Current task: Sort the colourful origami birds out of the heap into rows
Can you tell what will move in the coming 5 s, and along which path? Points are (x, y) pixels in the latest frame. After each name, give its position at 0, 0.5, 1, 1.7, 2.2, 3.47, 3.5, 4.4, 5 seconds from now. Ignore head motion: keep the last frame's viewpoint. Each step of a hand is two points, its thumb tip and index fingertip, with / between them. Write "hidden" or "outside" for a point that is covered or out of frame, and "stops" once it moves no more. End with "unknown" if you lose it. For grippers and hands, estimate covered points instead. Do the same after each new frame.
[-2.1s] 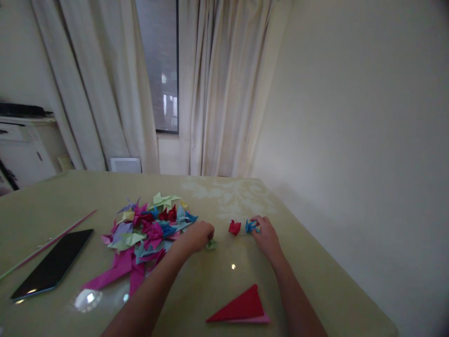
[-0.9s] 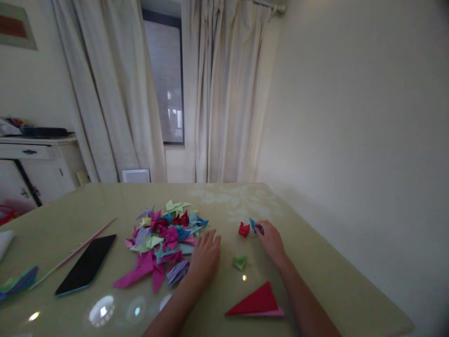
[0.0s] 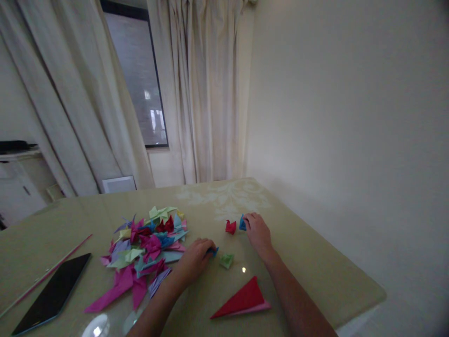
blue origami bird: (213, 251) (217, 259) stops
light blue folded paper: (173, 256) (179, 256) (184, 256) (213, 239) (244, 298) stops
blue origami bird: hidden hidden hidden hidden (182, 268) (255, 233) (255, 234) (250, 239) (249, 239)
pink folded paper: hidden hidden hidden hidden (169, 242) (169, 242) (169, 242) (186, 252) (185, 243)
left hand: (208, 252)/(215, 253) (187, 241)/(194, 235) (176, 246)/(180, 240) (205, 237)/(206, 242) (180, 276)/(181, 269) (237, 261)/(241, 247) (237, 262)/(240, 244) (177, 254)/(188, 250) (178, 246)/(188, 241)
right hand: (246, 220)/(241, 222) (241, 218)/(238, 214) (238, 219)/(233, 218) (217, 239)/(215, 230) (236, 287)/(236, 293) (243, 231)/(249, 234) (243, 231)/(249, 234) (240, 236)/(247, 240) (243, 238)/(247, 243)

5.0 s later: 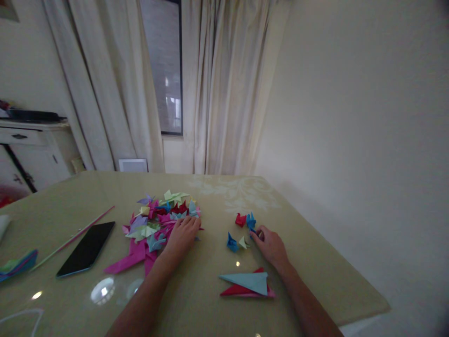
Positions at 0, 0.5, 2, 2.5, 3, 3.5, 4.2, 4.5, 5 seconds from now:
pink folded paper: (198, 227) (210, 220) (264, 280) (267, 281) (261, 281) (257, 273) (243, 277) stops
light blue folded paper: hidden hidden (199, 227) (192, 206) (196, 207) (198, 209) (209, 223) (234, 241) (252, 265)
left hand: (192, 228)/(201, 226) (196, 212)/(197, 214) (191, 232)/(200, 230) (195, 221)/(201, 213) (197, 226)/(206, 219) (198, 228)/(207, 221) (197, 213)/(196, 219) (217, 230)/(214, 227) (194, 214)/(194, 214)
right hand: (252, 232)/(256, 237) (250, 230)/(250, 226) (270, 268)/(267, 269) (272, 265)/(270, 267) (274, 269)/(269, 279) (268, 272)/(266, 277) (263, 272)/(268, 264) (239, 245)/(239, 233) (255, 256)/(255, 261)

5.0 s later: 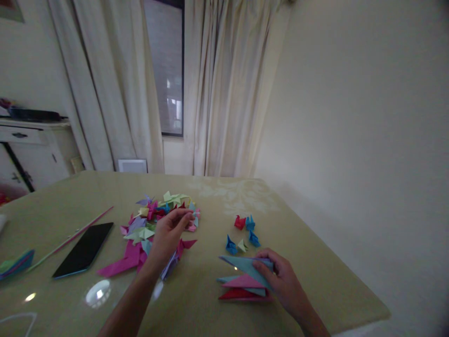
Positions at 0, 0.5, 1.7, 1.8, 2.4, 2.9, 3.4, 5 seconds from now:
light blue folded paper: (251, 268) (245, 277) (251, 278) stops
magenta origami bird: (184, 246) (184, 245) (231, 228) (239, 224) (264, 217) (266, 219) (268, 220) (269, 223)
pink folded paper: (171, 226) (171, 226) (171, 226) (171, 226) (171, 226) (194, 224) (198, 221) (208, 211)
left hand: (194, 215)/(194, 216) (179, 245)/(186, 242) (222, 221)/(226, 221) (212, 215)/(215, 212) (184, 229)/(188, 230) (172, 228)/(183, 219) (178, 223)/(184, 217) (192, 220)/(192, 207)
right hand: (253, 259)/(254, 264) (252, 269)/(249, 264) (228, 225)/(224, 227) (237, 219)/(234, 222) (264, 214)/(264, 218) (268, 215)/(267, 217) (272, 214)/(273, 221) (271, 214)/(274, 223)

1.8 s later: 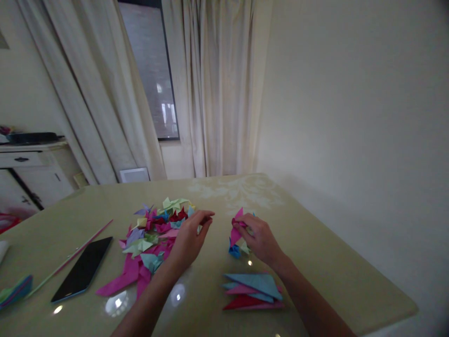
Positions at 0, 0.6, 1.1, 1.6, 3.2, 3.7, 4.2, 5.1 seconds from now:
magenta origami bird: (237, 227) (267, 215) (270, 216) (271, 217) (273, 220) (268, 218) (267, 220) (265, 221)
pink folded paper: (142, 247) (142, 247) (179, 237) (187, 232) (197, 219) (198, 219) (198, 217) (240, 246)
left hand: (209, 220)/(213, 216) (185, 236)/(190, 236) (172, 237)/(183, 225) (177, 230)/(184, 224) (190, 226)/(190, 213) (192, 227)/(191, 213) (195, 223)/(203, 228) (232, 254)/(232, 256)
right hand: (235, 222)/(233, 225) (267, 211)/(267, 216) (271, 212)/(271, 215) (275, 211)/(277, 218) (274, 211)/(279, 220) (270, 209)/(269, 217) (271, 217)/(272, 214) (267, 219)/(263, 217)

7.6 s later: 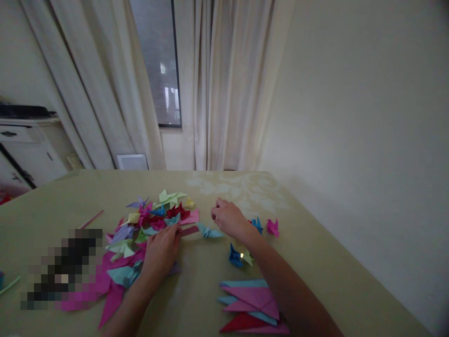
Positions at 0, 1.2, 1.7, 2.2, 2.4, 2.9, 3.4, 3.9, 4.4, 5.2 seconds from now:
light blue folded paper: (247, 284) (247, 284) (253, 288) (238, 295) stops
pink folded paper: (188, 230) (241, 288) (252, 304) (254, 305) (253, 304) (260, 304) stops
lavender origami bird: (160, 278) (160, 278) (160, 278) (160, 278) (172, 272) (235, 323) (302, 219) (299, 237) (291, 242) (291, 242)
light blue origami bird: (126, 275) (126, 275) (126, 275) (126, 275) (126, 275) (126, 275) (144, 287) (191, 273) (237, 243) (295, 215)
teal origami bird: (173, 220) (173, 220) (173, 220) (173, 220) (173, 220) (173, 220) (173, 220) (173, 220) (173, 220) (188, 219)
red folded paper: (241, 322) (241, 322) (251, 316) hidden hidden hidden hidden hidden hidden hidden
left hand: (176, 234)/(181, 235) (242, 286)/(246, 267) (249, 319)/(246, 288) (229, 301)/(230, 281) (169, 269)/(176, 254) (231, 294)/(235, 295) (146, 266)/(151, 254) (194, 255)/(197, 246) (199, 230)/(204, 228) (184, 219)/(189, 217)
right hand: (216, 217)/(213, 219) (241, 276)/(237, 274) (258, 293)/(254, 284) (248, 316)/(249, 277) (246, 317)/(248, 275) (242, 319)/(235, 288) (300, 221)/(298, 221) (290, 236)/(289, 225) (246, 235)/(247, 235) (296, 208)/(298, 216)

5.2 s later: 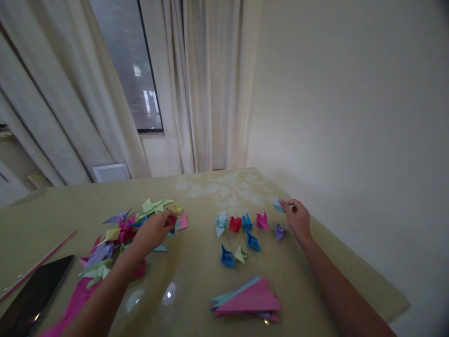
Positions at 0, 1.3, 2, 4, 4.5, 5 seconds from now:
light blue origami bird: (280, 205) (279, 205) (278, 214) (274, 218) stops
teal origami bird: (175, 225) (218, 269) stops
dark red origami bird: hidden (184, 222) (233, 271) stops
pink folded paper: (183, 222) (183, 222) (184, 228) (258, 300) (261, 309) (259, 312)
left hand: (171, 225)/(176, 223) (188, 219)/(188, 222) (184, 228)/(188, 226) (236, 292)/(244, 274) (249, 314)/(244, 289) (250, 334)/(245, 285)
right hand: (281, 198)/(284, 206) (280, 205)/(282, 205) (279, 212)/(277, 212) unknown

